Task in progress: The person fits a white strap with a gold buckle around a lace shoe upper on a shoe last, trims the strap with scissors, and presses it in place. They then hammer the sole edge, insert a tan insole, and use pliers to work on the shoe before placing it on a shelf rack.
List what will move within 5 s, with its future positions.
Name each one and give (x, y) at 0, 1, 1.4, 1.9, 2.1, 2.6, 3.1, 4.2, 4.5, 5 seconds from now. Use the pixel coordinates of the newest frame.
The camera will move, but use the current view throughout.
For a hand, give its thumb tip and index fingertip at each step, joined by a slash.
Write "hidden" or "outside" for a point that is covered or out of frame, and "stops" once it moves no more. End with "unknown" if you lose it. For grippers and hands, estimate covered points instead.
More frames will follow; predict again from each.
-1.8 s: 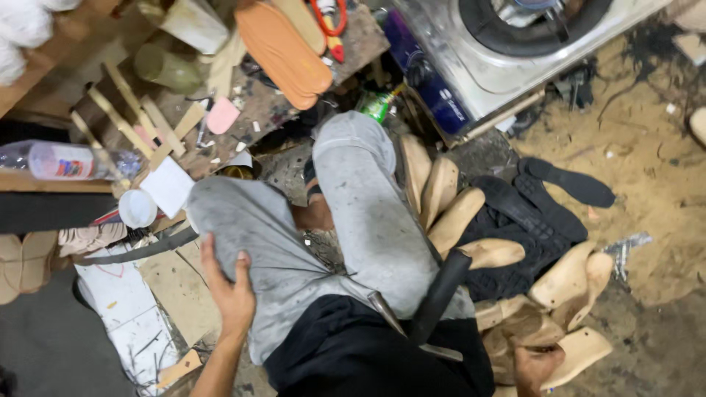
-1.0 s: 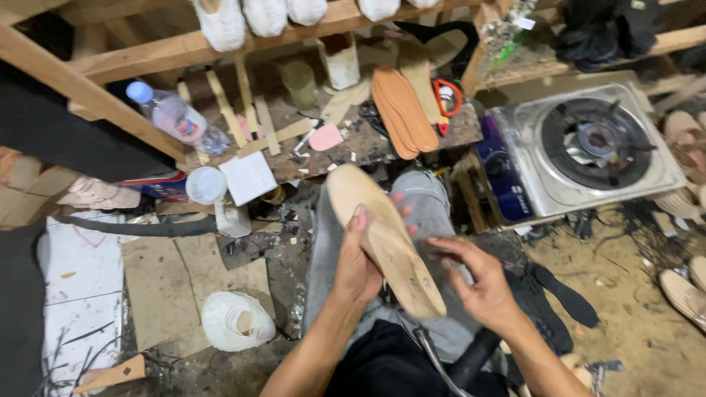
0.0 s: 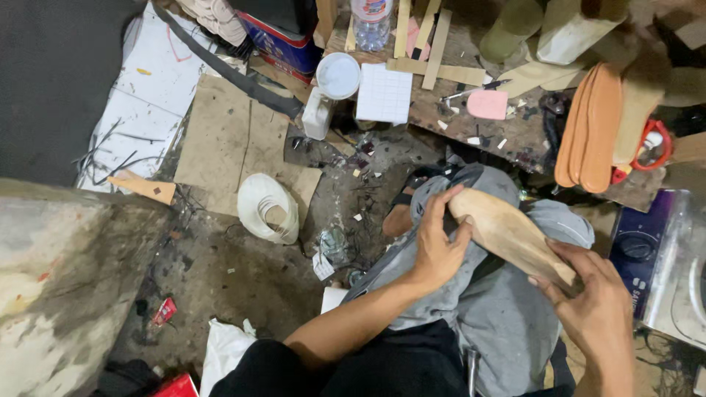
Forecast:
wooden shoe last: (513, 237) (468, 223) (472, 225) (470, 224) (471, 224) (459, 226) (461, 225) (527, 251) (504, 234) (517, 243)
white lace shoe with a strap: hidden hidden hidden hidden hidden hidden hidden (479, 108) outside outside
left hand: (468, 219)/(458, 187) (425, 209)/(419, 186) (433, 213)/(429, 190) (432, 212)/(428, 188) (435, 208)/(434, 183) (428, 182)/(422, 163) (438, 165)/(429, 146) (510, 184)/(472, 110) outside (503, 133)/(515, 98)
right hand: (534, 282)/(554, 244) (507, 273)/(527, 234) (514, 277)/(538, 236) (509, 277)/(537, 241) (508, 278)/(540, 243) outside outside (552, 303)/(609, 265) (536, 279)/(565, 243) (617, 194)/(627, 187)

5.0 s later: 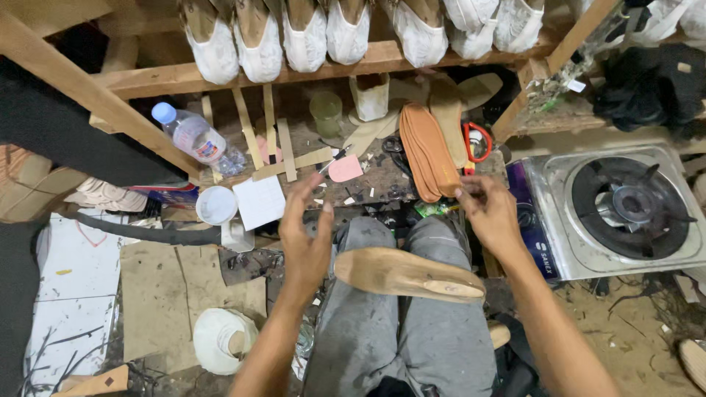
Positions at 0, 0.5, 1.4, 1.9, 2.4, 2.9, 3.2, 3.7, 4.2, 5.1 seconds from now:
wooden shoe last: (408, 275) (408, 275) (408, 275) (408, 275) (408, 275) (393, 286) (393, 317) (398, 337) (380, 308) (356, 275)
tan insole with gold lettering: (432, 151) (440, 142) (363, 179) (363, 228) (469, 246) (312, 307) (357, 291) (368, 293) hidden hidden
tan insole with beige underside: (447, 112) (447, 112) (469, 122) (475, 161) (438, 159) stops
left hand: (319, 206)/(310, 178) (326, 267)/(322, 245) (371, 183)/(378, 167) (360, 215)/(366, 203) (423, 205)/(400, 171) (268, 297)/(312, 265) (331, 300)/(368, 270) (393, 358)/(387, 287) (354, 290)/(386, 267) (310, 239)/(361, 236)
right hand: (458, 196)/(464, 186) (455, 171)/(461, 162) (468, 166)/(464, 162) (508, 200)/(499, 190) (482, 293)/(491, 249) (421, 343)/(418, 294) (408, 382)/(422, 332) outside/(429, 351) (419, 389)/(423, 329) (398, 361)/(400, 318)

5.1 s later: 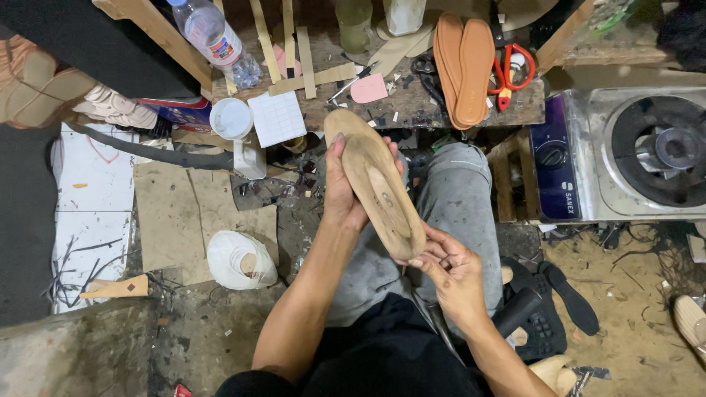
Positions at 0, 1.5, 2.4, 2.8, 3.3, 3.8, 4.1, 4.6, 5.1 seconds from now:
wooden shoe last: (375, 185) outside (535, 376) (535, 376) (535, 376) hidden hidden hidden hidden
wooden shoe last with a dark number mark: hidden (579, 384) outside outside (598, 306) (423, 240) (412, 244) (382, 212) (368, 199)
left hand: (334, 135)/(386, 139) (349, 190)/(371, 183) (399, 202)/(405, 204) (384, 205)/(395, 195) (427, 214)/(462, 203) (376, 217)/(416, 179) (416, 257)/(414, 184) (356, 182)/(401, 167) (331, 157)/(377, 154)
right hand: (412, 259)/(417, 223) outside outside outside (593, 358)/(577, 303) (419, 299)/(447, 254) (411, 301)/(442, 259) (433, 282)/(429, 234) (410, 266)/(411, 234)

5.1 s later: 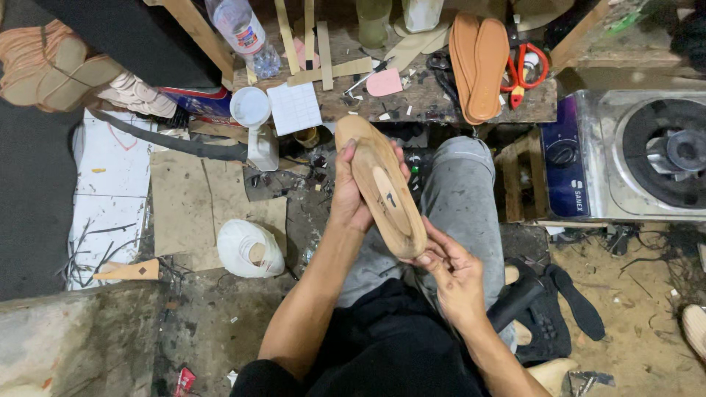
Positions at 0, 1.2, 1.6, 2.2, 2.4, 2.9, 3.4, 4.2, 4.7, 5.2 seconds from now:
wooden shoe last with a dark number mark: (382, 187) (430, 155) (411, 159) (409, 164) (407, 157) (410, 162) (399, 164) (408, 165) (413, 169) (422, 169)
tan insole with gold lettering: hidden (415, 144) (408, 148) (405, 152) (405, 146) (408, 151) (395, 154) (406, 156) (411, 159) (421, 161)
black-handled hammer: (509, 307) (509, 307) (509, 307) (509, 307) (509, 307) (509, 307) (509, 307) (509, 307) (509, 307) (513, 222)
left hand: (348, 142)/(392, 141) (441, 129)/(455, 102) (379, 166)/(368, 126) (373, 170)/(365, 138) (371, 167)/(364, 136) (375, 171)/(366, 138) (376, 176)/(367, 142) (379, 174)/(370, 140) (374, 175)/(365, 140) (383, 174)/(376, 140)
right hand: (421, 253)/(423, 222) (456, 198)/(427, 161) (456, 196)/(408, 159) (398, 45)/(394, 45) (380, 41)/(383, 37) (396, 41)/(398, 41) (427, 161)/(413, 147) (427, 163)/(419, 152) (456, 258)/(447, 222) (471, 228)/(481, 206)

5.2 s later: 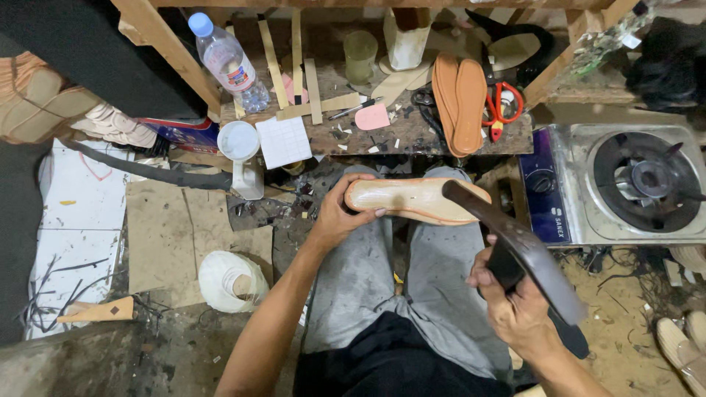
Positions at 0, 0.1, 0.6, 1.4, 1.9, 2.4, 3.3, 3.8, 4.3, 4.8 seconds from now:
wooden shoe last with a dark number mark: (417, 206) (416, 206) (416, 203) (384, 175) (405, 258) (425, 300) (464, 196) (424, 203) stops
black-handled hammer: (511, 260) (506, 258) (453, 231) (469, 354) stops
stack of white lace shoe uppers: (233, 281) (233, 281) (233, 281) (233, 281) (233, 281) (233, 281) (233, 276) (255, 229) (320, 230) (312, 225)
left hand: (380, 213)/(371, 179) (380, 212)/(371, 179) (383, 211)/(373, 176) (376, 170)/(420, 166) (392, 279)/(441, 264) (400, 310)/(428, 261) (256, 271)/(222, 262) (262, 264)/(274, 265) (297, 281)/(310, 291) (304, 276)/(303, 266)
right hand: (474, 272)/(481, 248) (461, 256)/(468, 237) (444, 251)/(449, 246) (521, 305)/(518, 307) (470, 276)/(471, 238) (466, 252)/(460, 238) (520, 207)/(526, 192) (449, 235)/(450, 225) (384, 277)/(388, 271) (453, 254)/(457, 250)

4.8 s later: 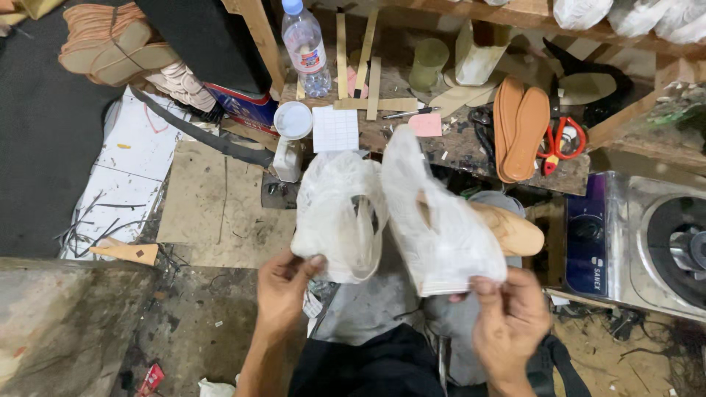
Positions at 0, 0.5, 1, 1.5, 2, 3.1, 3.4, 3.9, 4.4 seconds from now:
wooden shoe last with a dark number mark: (507, 229) (507, 229) (507, 229) (507, 229) (507, 229) (444, 229) (457, 259) (479, 276) (486, 278)
stack of white lace shoe uppers: (339, 217) (312, 239) stops
white lace shoe upper: (439, 226) (549, 268) (542, 305) (587, 287) (529, 221) (460, 227) (471, 254) (479, 267) (483, 264)
left hand: (323, 263)/(323, 253) (400, 292)/(397, 249) (456, 297)/(479, 286) (519, 251)/(552, 251) (415, 196)/(426, 171) (393, 216)/(405, 195) (398, 243)/(410, 223) (418, 272)/(427, 247) (426, 272)/(433, 246)
right hand: (480, 275)/(485, 272) (521, 300)/(538, 293) (611, 326)/(614, 311) (643, 350)/(615, 331) (625, 262)/(623, 264) (536, 248)/(532, 250) (558, 279)/(555, 282) stops

